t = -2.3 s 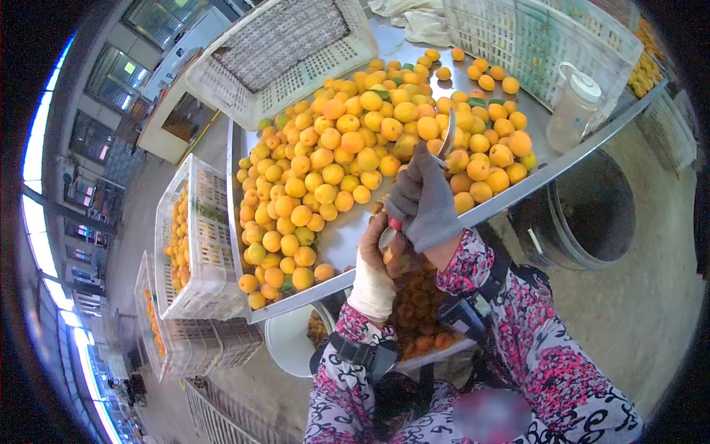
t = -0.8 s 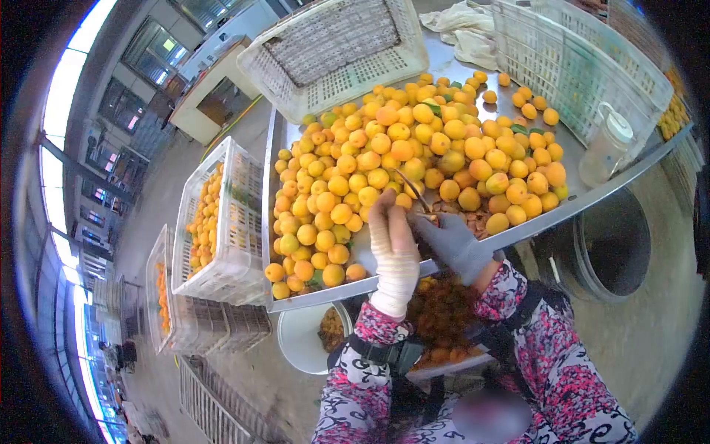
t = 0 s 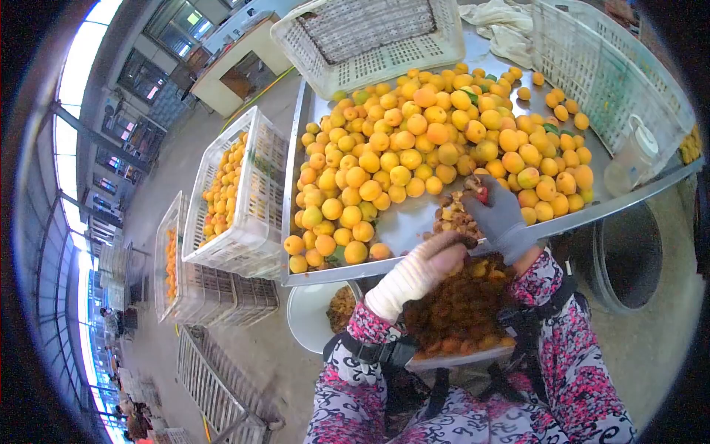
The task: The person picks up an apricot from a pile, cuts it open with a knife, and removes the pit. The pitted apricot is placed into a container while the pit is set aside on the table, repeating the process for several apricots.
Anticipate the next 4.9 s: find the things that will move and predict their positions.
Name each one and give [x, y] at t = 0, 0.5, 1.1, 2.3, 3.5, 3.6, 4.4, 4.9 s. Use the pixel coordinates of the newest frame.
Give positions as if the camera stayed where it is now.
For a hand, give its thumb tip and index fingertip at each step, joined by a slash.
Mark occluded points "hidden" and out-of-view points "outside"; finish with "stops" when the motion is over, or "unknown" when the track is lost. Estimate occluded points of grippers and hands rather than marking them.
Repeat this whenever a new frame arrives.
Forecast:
curved knife with red handle: [477, 189] [483, 180] [478, 189] [470, 211] [473, 207] [467, 218] [459, 231] [458, 220]
yellow apricot: [356, 253] [356, 247] [451, 207] [446, 224] [428, 209] [426, 209] [432, 209] [441, 195]
left hand: [453, 260]/[457, 240] [368, 247]/[343, 243] [444, 227]/[442, 181] [454, 241]/[456, 214] [433, 216]/[435, 185] [421, 215]/[433, 186] [430, 208]/[436, 188] [433, 192]/[449, 184]
right hand: [462, 199]/[474, 182] [470, 189]/[474, 191] [470, 196]/[464, 205] [463, 220]/[469, 220] [469, 219]/[463, 214] [463, 230]/[460, 224] [449, 242]/[455, 246] [449, 228]/[453, 231]

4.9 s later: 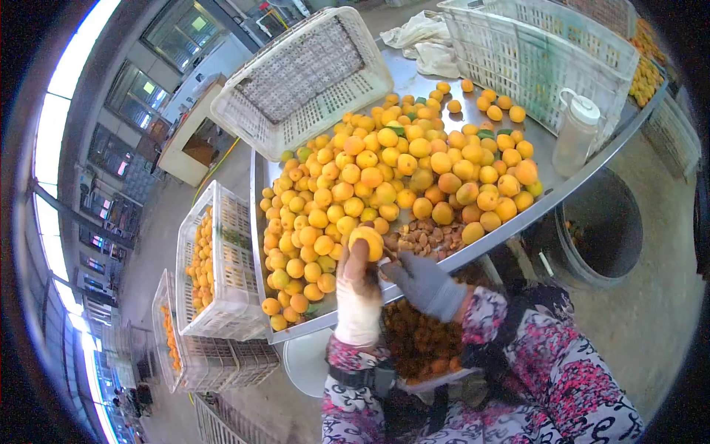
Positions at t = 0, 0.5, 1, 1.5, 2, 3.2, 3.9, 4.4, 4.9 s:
curved knife with red handle: [395, 259] [395, 255] [395, 263] [395, 263] [396, 263] [404, 263] [407, 232] [402, 225] [415, 212]
yellow apricot: [366, 244] [371, 243] [376, 247] [376, 246] [377, 247] [378, 252] [400, 265] [387, 251] [393, 255]
left hand: [355, 245]/[375, 230] [368, 251]/[374, 235] [363, 248]/[368, 233] [362, 246]/[378, 240] [363, 246]/[379, 239] [369, 251]/[372, 237] [406, 273]/[394, 243] [383, 252]/[377, 237] [380, 257]/[388, 251]
right hand: [385, 269]/[396, 269] [387, 269]/[397, 271] [384, 272]/[390, 252] [385, 270]/[390, 269] [384, 266]/[386, 280] [398, 276]/[404, 278] [390, 250]/[396, 247] [379, 236]/[386, 236] [404, 215]/[398, 224]

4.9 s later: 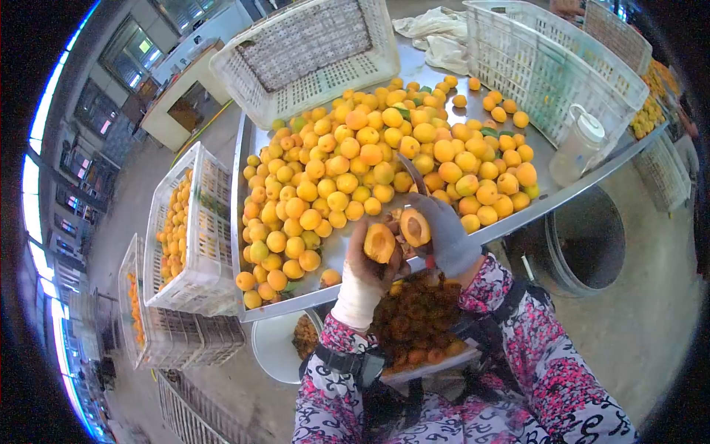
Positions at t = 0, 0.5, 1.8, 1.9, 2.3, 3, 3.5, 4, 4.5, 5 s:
curved knife with red handle: [424, 193] [427, 203] [472, 178] [488, 171] [473, 184] [488, 167] [382, 250] [418, 193] [412, 197] [414, 204]
yellow apricot: [395, 235] [415, 237] [413, 244] [412, 246] [417, 249] [411, 246] [401, 283] [391, 316] hidden hidden
yellow apricot: [309, 261] [309, 261] [309, 261] [309, 261] [309, 261] [309, 261] [309, 261] [309, 261] [310, 257] [339, 232]
left hand: [381, 236]/[389, 231] [397, 236]/[408, 223] [390, 224]/[414, 221] [392, 224]/[416, 222] [401, 228]/[419, 228] [403, 228]/[418, 228] [366, 226]/[381, 220] [384, 292]/[388, 277] [321, 259]/[296, 261] [320, 232]/[340, 210]
right hand: [414, 194]/[404, 203] [406, 209]/[407, 219] [441, 170]/[441, 185] [452, 161]/[453, 177] [436, 176]/[438, 186] [460, 155]/[456, 181] [381, 259]/[384, 237] [398, 207]/[411, 194] [398, 211]/[407, 206] [403, 213]/[401, 214]

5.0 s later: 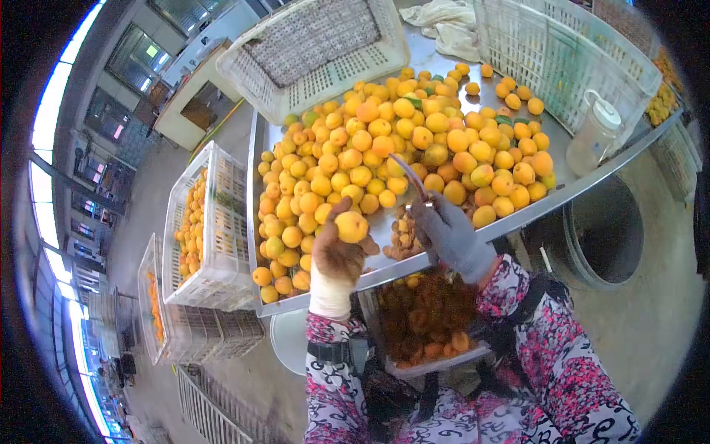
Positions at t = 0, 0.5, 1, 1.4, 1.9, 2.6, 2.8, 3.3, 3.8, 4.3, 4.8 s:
curved knife with red handle: [425, 198] [414, 207] [407, 212] [419, 192] [397, 225] [409, 222] [404, 227] [405, 230] [404, 236] [403, 235] [423, 198]
yellow apricot: [351, 226] [391, 226] [394, 235] [373, 211] [372, 213] [379, 207] [383, 209] [381, 212] [388, 216] [359, 215] [412, 230]
left hand: [330, 228]/[351, 205] [368, 215]/[398, 207] [395, 237]/[389, 218] [372, 218]/[365, 195] [352, 212]/[376, 198] [376, 215]/[388, 201] [375, 212]/[392, 201] [374, 212]/[397, 207] [376, 212]/[384, 201] [360, 214]/[364, 198] [427, 233]/[410, 203]
right hand: [414, 207]/[413, 207] [407, 218]/[407, 217] [400, 220]/[411, 219] [410, 204]/[423, 201] [389, 239]/[401, 231] [397, 235]/[407, 230] [393, 235]/[402, 231] [393, 237]/[401, 228] [391, 240]/[403, 226] [400, 242]/[412, 237] [407, 209]/[403, 213]

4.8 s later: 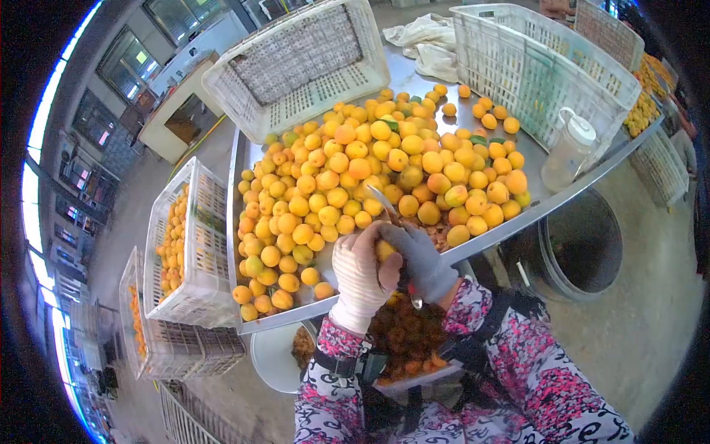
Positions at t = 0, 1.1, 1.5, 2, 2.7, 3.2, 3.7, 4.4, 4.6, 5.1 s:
curved knife with red handle: [396, 220] [404, 219] [393, 226] [412, 206] [449, 187] [438, 197] [452, 182] [385, 231] [392, 210] [387, 229]
yellow apricot: [386, 251] [391, 246] [352, 251] [364, 262] [388, 254] [394, 262] [394, 264] [368, 257] hidden hidden
left hand: [399, 254]/[384, 226] [383, 240]/[379, 226] [334, 236]/[363, 236] [346, 249]/[374, 245] [366, 238]/[388, 234] [376, 239]/[399, 248] [377, 239]/[403, 250] [364, 260]/[361, 237] [372, 298]/[378, 272] [331, 286]/[310, 281]
right hand: [380, 231]/[377, 235] [383, 222]/[388, 224] [373, 235]/[377, 236] [387, 215]/[388, 224] [410, 185]/[409, 191] [403, 187]/[407, 201] [440, 168]/[437, 203] [372, 245]/[382, 228] [376, 223]/[389, 213] [372, 242]/[385, 239]

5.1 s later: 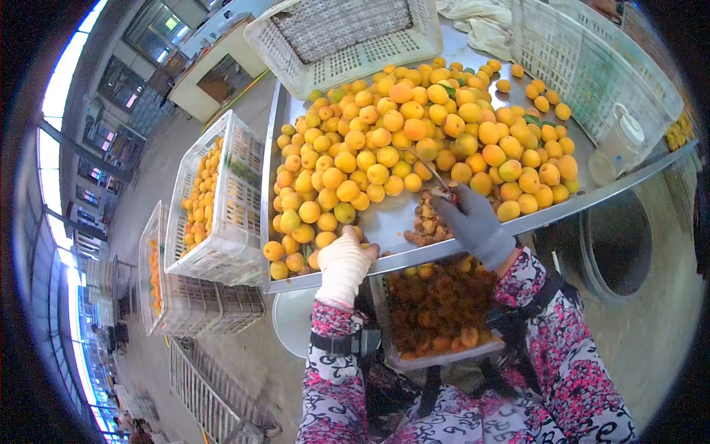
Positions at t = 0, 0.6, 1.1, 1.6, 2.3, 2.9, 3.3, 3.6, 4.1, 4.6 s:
curved knife with red handle: [448, 191] [458, 186] [464, 181] [445, 194] [444, 191] [444, 189] [445, 190] [444, 202] [435, 216] [431, 219]
small blemished orange apricot: [365, 250] [429, 197] [416, 203] [408, 208] [417, 214] [415, 210] [415, 205] [404, 199] [414, 196] [409, 190]
left hand: [374, 249]/[352, 241] [437, 214]/[422, 179] [428, 222]/[415, 177] [419, 223]/[411, 184] [421, 228]/[422, 187] [420, 225]/[418, 186] [425, 218]/[413, 180] [410, 206]/[393, 175] [409, 197]/[423, 182] [412, 194]/[423, 184]
right hand: [432, 203]/[443, 203] [445, 195]/[440, 210] [454, 189]/[449, 204] [439, 205]/[436, 206] [424, 207]/[432, 211] [434, 204]/[433, 205] [437, 203]/[443, 197] [436, 212]/[442, 207] [424, 225]/[434, 226] [421, 225]/[433, 226]

